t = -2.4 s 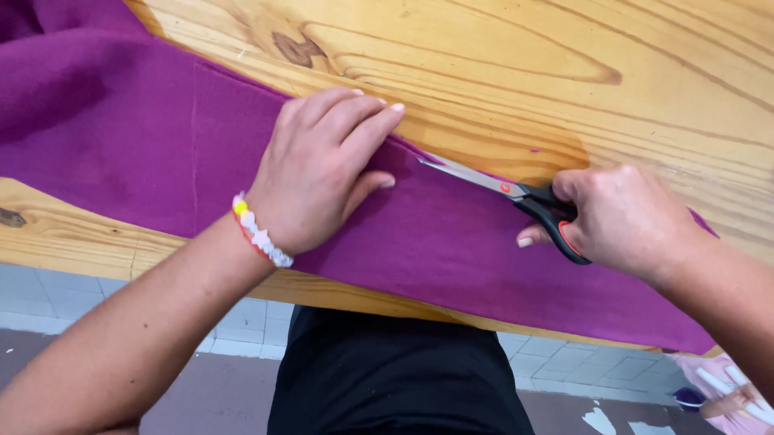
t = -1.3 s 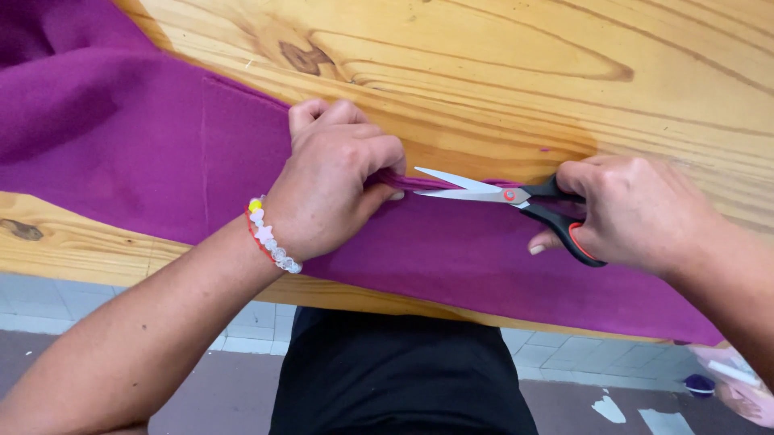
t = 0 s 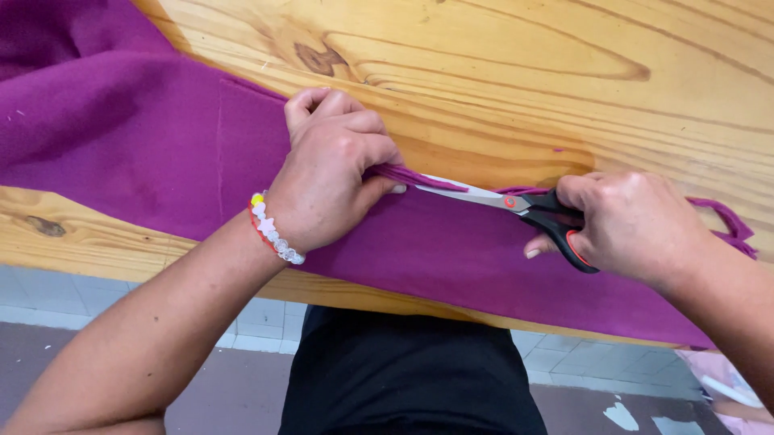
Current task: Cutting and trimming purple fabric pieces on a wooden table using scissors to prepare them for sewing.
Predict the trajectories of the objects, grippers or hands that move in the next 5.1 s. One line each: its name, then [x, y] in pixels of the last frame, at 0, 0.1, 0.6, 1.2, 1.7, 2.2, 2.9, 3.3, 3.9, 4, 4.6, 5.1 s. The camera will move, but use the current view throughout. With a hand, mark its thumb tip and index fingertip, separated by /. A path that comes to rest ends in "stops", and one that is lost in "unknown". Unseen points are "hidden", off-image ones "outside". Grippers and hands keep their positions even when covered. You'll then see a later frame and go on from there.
black and red scissors: [522, 205] [522, 205] [507, 200] [499, 196] [492, 193] [483, 187] [480, 188] [475, 185] [466, 182] [462, 180] [451, 175] [444, 172]
large bunched purple fabric: [106, 115] [106, 113] [105, 114] [102, 112] [99, 109] [85, 111] [87, 111] [71, 110] [36, 102] stops
long purple fabric panel: [466, 251] [465, 251] [465, 250] [462, 250] [464, 249] [458, 254] [458, 253] [453, 254] [437, 255] stops
left hand: [406, 188]/[394, 172] [404, 187]/[393, 173] [403, 186]/[392, 172] [398, 182]/[391, 171] [405, 189]/[387, 172] [378, 179]/[358, 164] [370, 174]/[366, 162] [373, 175]/[367, 162] [351, 170]/[329, 151] [351, 170]/[330, 154] [341, 162]/[326, 153] [342, 164]/[329, 152]
right hand: [528, 251]/[578, 221] [526, 251]/[572, 220] [514, 246]/[564, 215] [506, 242]/[564, 213] [498, 239]/[552, 208] [489, 239]/[545, 202] [483, 240]/[544, 202] [479, 238]/[539, 206] [470, 234]/[527, 204] [466, 233]/[523, 200] [457, 230]/[516, 194] [448, 225]/[509, 191]

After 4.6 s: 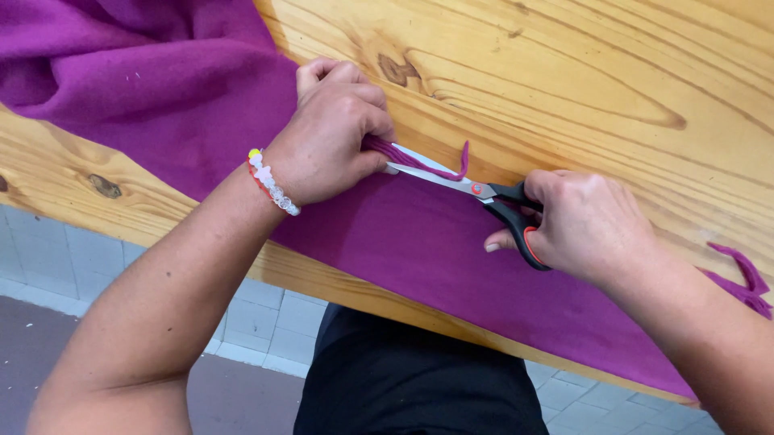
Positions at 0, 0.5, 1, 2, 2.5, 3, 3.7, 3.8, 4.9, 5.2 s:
black and red scissors: [486, 193] [480, 189] [477, 184] [531, 233] [493, 193] [481, 191] [481, 207] [480, 207] [473, 201] [473, 206]
large bunched purple fabric: [148, 73] [146, 70] [109, 56] [112, 22] [117, 26] [117, 26] [124, 30] [123, 30] [116, 26] [111, 26]
long purple fabric panel: [466, 261] [464, 259] [460, 261] [484, 256] [477, 252] [477, 252] [469, 258] [468, 259] [463, 255] [463, 254]
left hand: [389, 166]/[379, 155] [390, 168]/[382, 155] [348, 157]/[333, 118] [358, 247]/[386, 147] [354, 247]/[386, 166] [357, 213]/[375, 141] [369, 166]/[350, 150] [368, 167]/[353, 153] [367, 162]/[351, 145] [359, 161]/[342, 139]
right hand: [486, 245]/[545, 218] [478, 239]/[539, 215] [478, 237]/[537, 210] [510, 290]/[580, 281] [486, 246]/[554, 230] [475, 247]/[543, 228] [475, 257]/[536, 233] [474, 258]/[534, 231] [469, 254]/[534, 231] [471, 256]/[529, 234]

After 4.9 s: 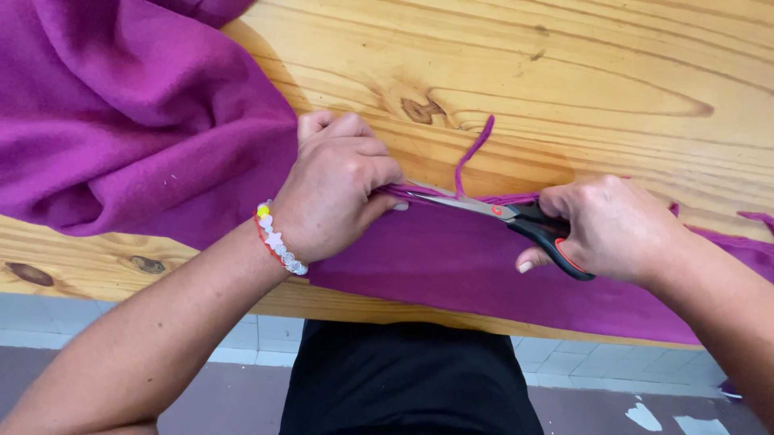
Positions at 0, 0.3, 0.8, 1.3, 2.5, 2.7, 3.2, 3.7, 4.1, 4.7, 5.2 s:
black and red scissors: [509, 214] [508, 217] [494, 213] [489, 210] [467, 207] [468, 205] [462, 202] [453, 196] [448, 195] [619, 253] [762, 301]
large bunched purple fabric: [139, 121] [131, 120] [130, 119] [127, 119] [100, 114] [95, 113] [87, 111] [87, 107] [83, 105] [181, 106] [181, 106]
long purple fabric panel: [510, 271] [510, 270] [511, 274] [513, 276] [523, 284] [524, 283] [528, 280] [532, 277] [536, 277] [602, 214] [602, 214]
left hand: [408, 204]/[391, 192] [399, 203]/[379, 185] [399, 201]/[380, 186] [399, 205]/[375, 188] [363, 186]/[347, 177] [367, 193]/[348, 177] [363, 193]/[344, 174] [355, 186]/[340, 168] [347, 174]/[340, 162] [433, 236]/[470, 131] [455, 288]/[504, 213]
right hand: [515, 267]/[576, 235] [516, 267]/[569, 237] [501, 262]/[558, 231] [494, 258]/[551, 230] [469, 259]/[528, 229] [470, 254]/[528, 230] [464, 249]/[524, 227] [455, 246]/[515, 221] [452, 257]/[516, 227] [557, 265]/[574, 266] [702, 277]/[769, 310]

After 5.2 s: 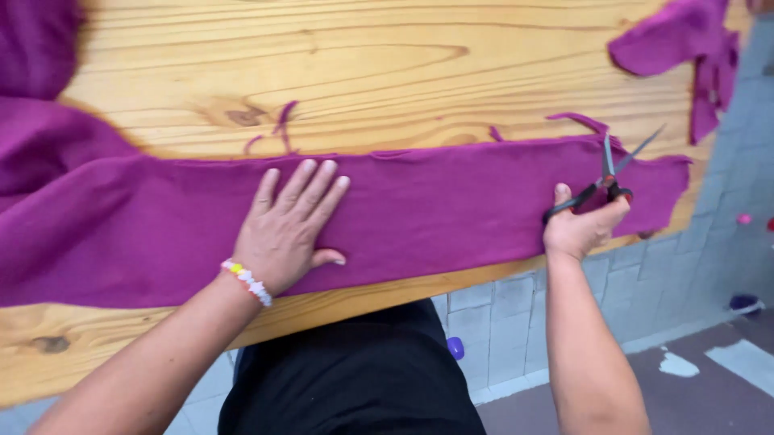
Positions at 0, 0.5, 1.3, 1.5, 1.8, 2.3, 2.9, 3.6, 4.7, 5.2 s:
black and red scissors: [606, 181] [618, 166] [658, 153] [652, 177] [434, 257] [310, 360] [297, 341] [296, 352] [288, 311] [282, 303]
large bunched purple fabric: [60, 193] [60, 193] [60, 193] [60, 193] [60, 193] [60, 193] [107, 211] [88, 224] [81, 221] [88, 214]
left hand: [341, 263]/[343, 180] [353, 251]/[348, 173] [313, 223]/[252, 164] [300, 229]/[240, 168] [282, 245]/[240, 181] [238, 281]/[235, 242] [238, 279]/[232, 265] [257, 276]/[257, 291] [262, 281]/[263, 293] [269, 278]/[267, 288]
right hand: [560, 184]/[614, 186] [580, 171]/[633, 179] [614, 160]/[663, 172] [604, 176]/[651, 188] [391, 283]/[409, 261] [296, 401]/[310, 394] [286, 378]/[297, 374] [281, 391]/[295, 376] [271, 344]/[287, 350] [265, 337]/[280, 349]

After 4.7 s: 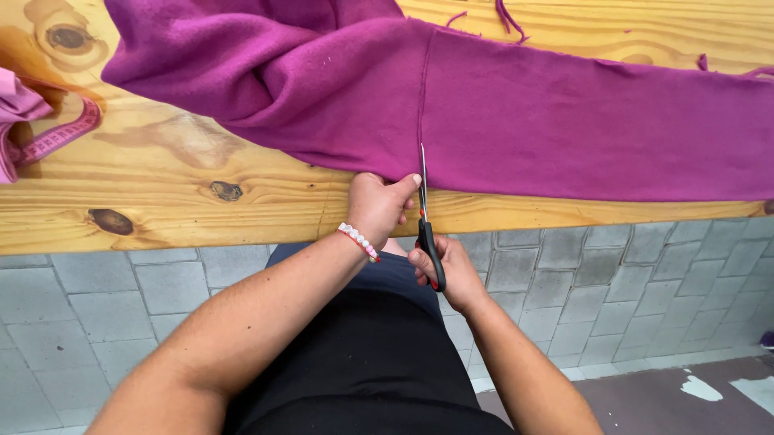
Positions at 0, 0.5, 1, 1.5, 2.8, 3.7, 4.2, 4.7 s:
black and red scissors: [424, 221] [424, 210] [423, 205] [423, 196] [426, 169] [427, 137] [429, 133] [429, 118]
large bunched purple fabric: [278, 82] [279, 81] [281, 69] [280, 67] stops
left hand: [416, 182]/[413, 195] [417, 184]/[411, 194] [415, 185]/[407, 196] [411, 189]/[402, 203] [399, 184]/[393, 202] [400, 186]/[396, 202] stops
right hand: [406, 249]/[415, 260] [406, 239]/[412, 256] [406, 230]/[414, 252] [405, 220]/[413, 245] [405, 190]/[411, 216] [408, 154]/[405, 191] [407, 149]/[407, 185] [408, 140]/[410, 175]

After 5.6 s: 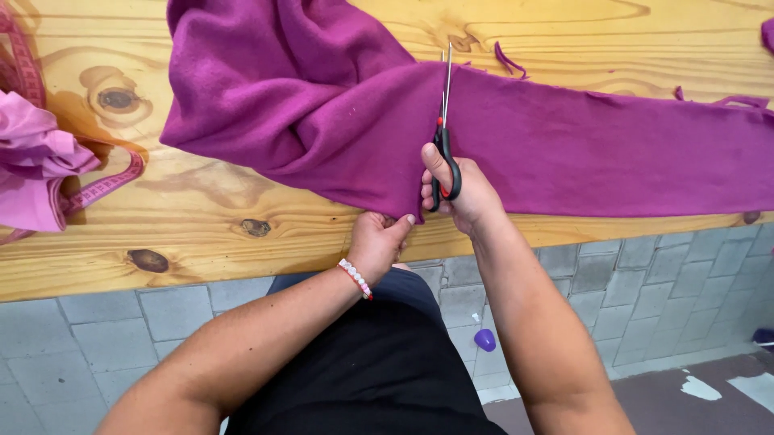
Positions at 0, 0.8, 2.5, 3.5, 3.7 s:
black and red scissors: [441, 127] [441, 114] outside outside outside
left hand: [411, 220]/[408, 235] [409, 221]/[407, 234] [442, 126]/[414, 137] [604, 190]/[600, 124] [599, 190]/[598, 124]
right hand: [424, 142]/[423, 179] [424, 124]/[423, 164] [773, 172]/outside [771, 115]/outside outside

